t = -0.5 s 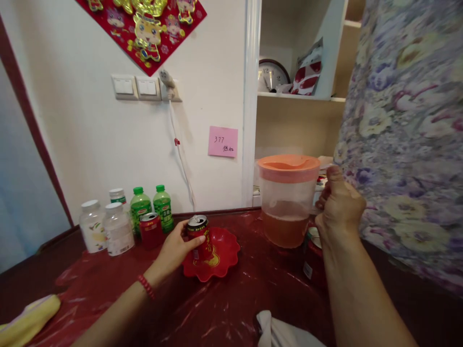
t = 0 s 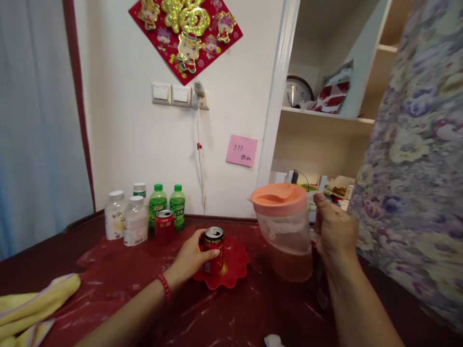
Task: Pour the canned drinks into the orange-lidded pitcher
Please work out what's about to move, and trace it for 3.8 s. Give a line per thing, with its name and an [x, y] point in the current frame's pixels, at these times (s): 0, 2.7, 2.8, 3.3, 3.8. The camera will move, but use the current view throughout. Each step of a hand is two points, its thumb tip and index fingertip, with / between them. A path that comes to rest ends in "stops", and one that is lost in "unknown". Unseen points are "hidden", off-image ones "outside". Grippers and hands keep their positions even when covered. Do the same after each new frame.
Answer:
red drink can with dark rim and gold lettering: [213, 252] [223, 254] stops
left hand: [217, 250]/[211, 233] [229, 270]/[221, 242] stops

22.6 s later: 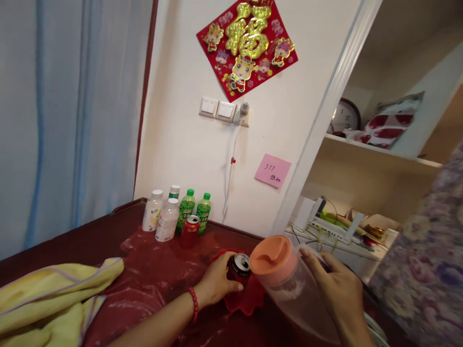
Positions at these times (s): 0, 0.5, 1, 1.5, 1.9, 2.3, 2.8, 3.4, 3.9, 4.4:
clear pitcher with orange lid: [292, 288] [292, 283] [297, 281] [300, 285] [295, 282] stops
right hand: [304, 250]/[315, 273] [306, 249]/[314, 268] [311, 241]/[323, 265] [312, 246]/[327, 271] [301, 245]/[313, 267] [298, 242]/[308, 257] [295, 239]/[311, 257] stops

